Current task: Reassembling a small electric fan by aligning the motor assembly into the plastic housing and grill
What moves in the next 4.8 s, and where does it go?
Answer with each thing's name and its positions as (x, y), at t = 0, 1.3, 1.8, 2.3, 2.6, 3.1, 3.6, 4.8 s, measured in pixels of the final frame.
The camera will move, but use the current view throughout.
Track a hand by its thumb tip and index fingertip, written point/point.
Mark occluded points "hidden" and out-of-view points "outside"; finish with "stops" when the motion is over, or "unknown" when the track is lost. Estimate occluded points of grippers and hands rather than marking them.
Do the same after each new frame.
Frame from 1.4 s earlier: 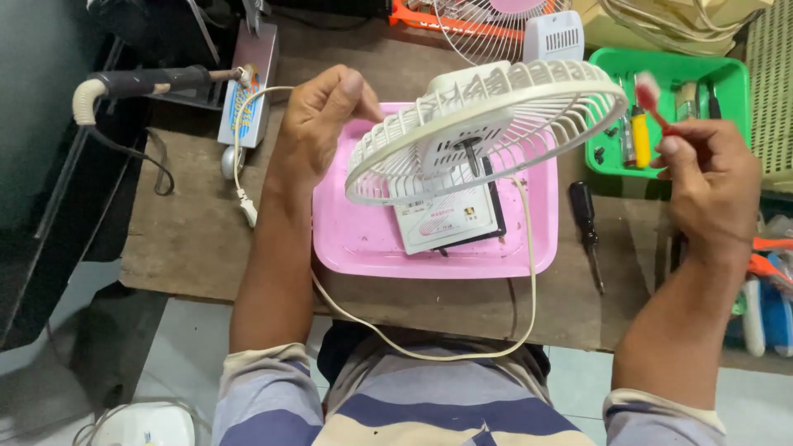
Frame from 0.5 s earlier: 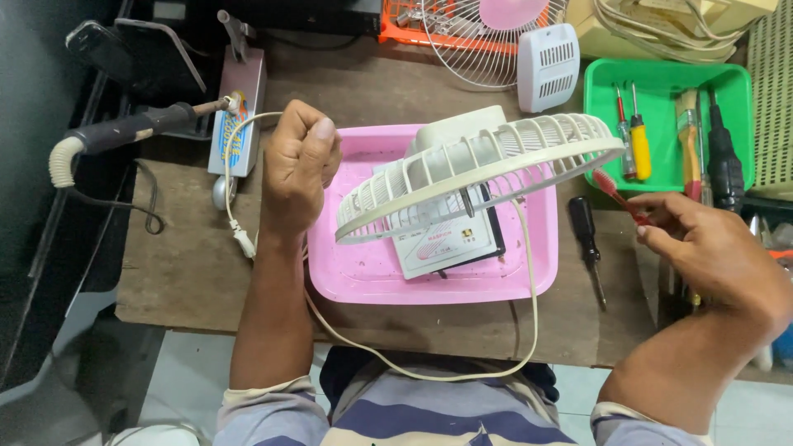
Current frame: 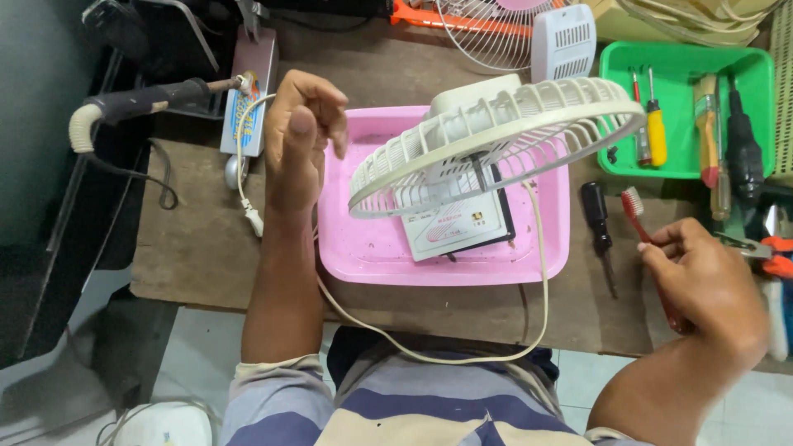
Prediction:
red toothbrush: (652, 249) (623, 266) stops
small white fan with rear grill: (471, 167) (477, 161) (474, 146) (472, 135) (471, 129) (471, 128) (469, 129) (469, 138)
left hand: (303, 116)/(338, 103) (426, 98)/(429, 121) unknown
right hand: (652, 250)/(655, 254) (675, 76)/(677, 130) (691, 93)/(697, 57) (468, 145)/(512, 132) (479, 134)/(498, 139) (486, 133)/(489, 134) (480, 134)/(499, 144) (482, 136)/(499, 138)

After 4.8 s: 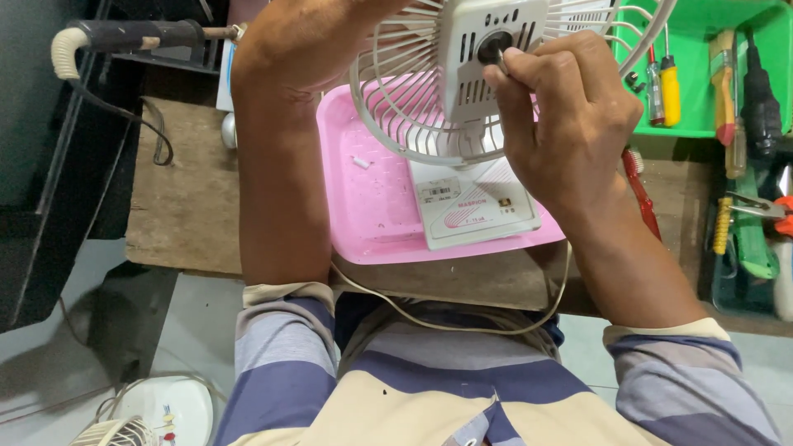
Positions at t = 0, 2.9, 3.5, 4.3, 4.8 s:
small white fan with rear grill: (478, 74) (460, 73) (450, 82) stops
left hand: outside/(407, 9) outside outside outside outside
right hand: (494, 62)/(513, 65) (573, 49)/(595, 60) (453, 74)/(493, 94) (462, 72)/(480, 84) (458, 75)/(491, 90)

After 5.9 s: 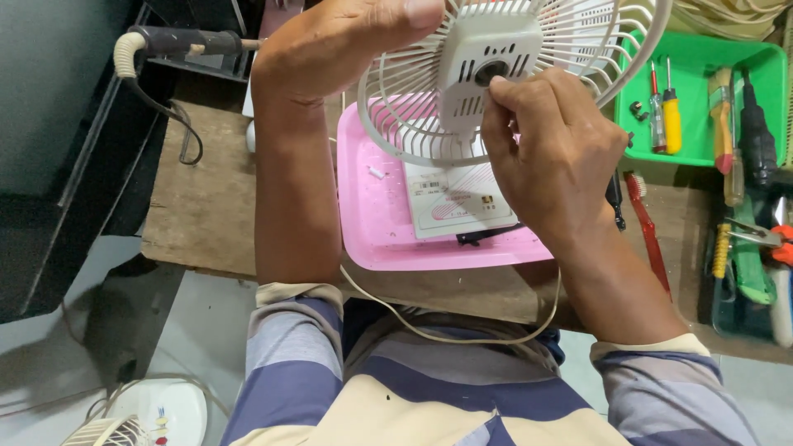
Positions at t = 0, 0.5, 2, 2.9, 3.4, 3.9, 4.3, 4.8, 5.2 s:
right hand: (495, 80)/(498, 92) (489, 83)/(501, 95) (474, 116)/(530, 113) (484, 91)/(515, 117) (492, 89)/(508, 106) (491, 92)/(512, 111) (487, 90)/(517, 117) (492, 90)/(510, 106) (487, 91)/(513, 113)

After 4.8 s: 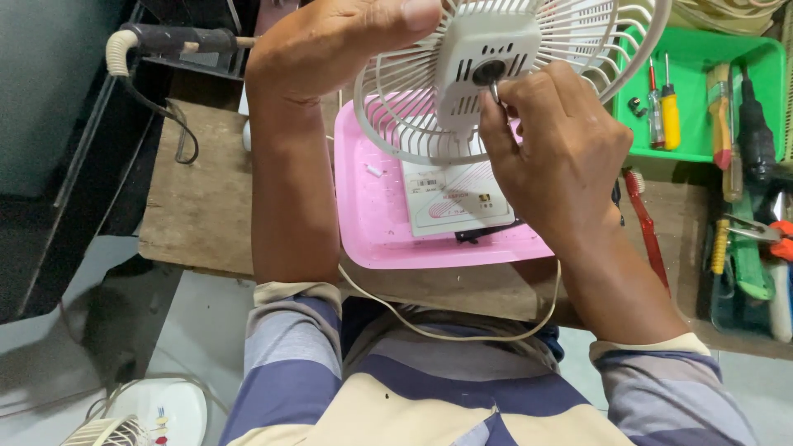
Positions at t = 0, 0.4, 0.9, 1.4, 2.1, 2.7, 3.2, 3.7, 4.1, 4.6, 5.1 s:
left hand: (430, 14)/(462, 16) (430, 13)/(460, 21) (429, 12)/(460, 18) (429, 12)/(462, 24) (433, 15)/(468, 41) (428, 18)/outside (429, 17)/outside (430, 21)/outside (427, 19)/outside (427, 24)/outside (431, 35)/outside
right hand: (490, 85)/(508, 101) (485, 86)/(511, 108) (484, 83)/(516, 115) (469, 89)/(513, 119) (488, 83)/(508, 110) (466, 101)/(515, 124) (481, 88)/(508, 103) (471, 95)/(507, 103) (482, 86)/(501, 97) (487, 83)/(502, 96) (477, 94)/(506, 113)

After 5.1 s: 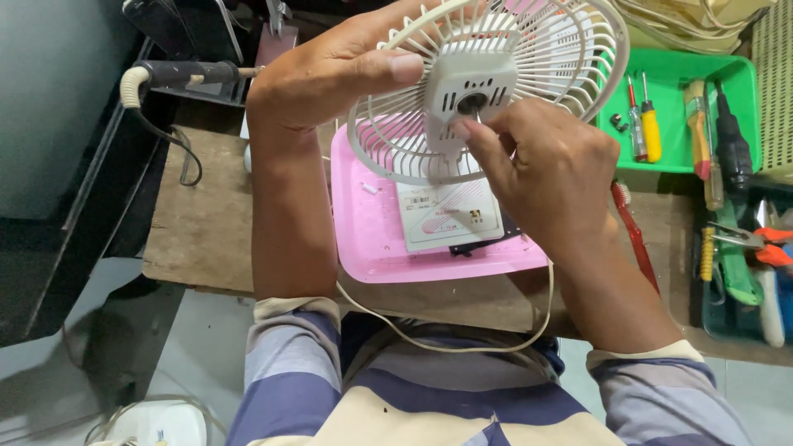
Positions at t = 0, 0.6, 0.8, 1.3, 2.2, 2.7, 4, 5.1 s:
small white fan with rear grill: (462, 116) (466, 139) (466, 149) stops
left hand: (414, 70)/(473, 23) (403, 20)/(475, 49) (452, 69)/(491, 73) (459, 80)/(481, 95) (464, 85)/(473, 93) (461, 82)/(469, 93) (378, 168)/(481, 85) (379, 166)/(480, 88)
right hand: (461, 118)/(490, 135) (476, 153)/(505, 182) (474, 167)/(495, 195) (492, 159)/(461, 181) (494, 158)/(464, 184) (487, 169)/(471, 186) stops

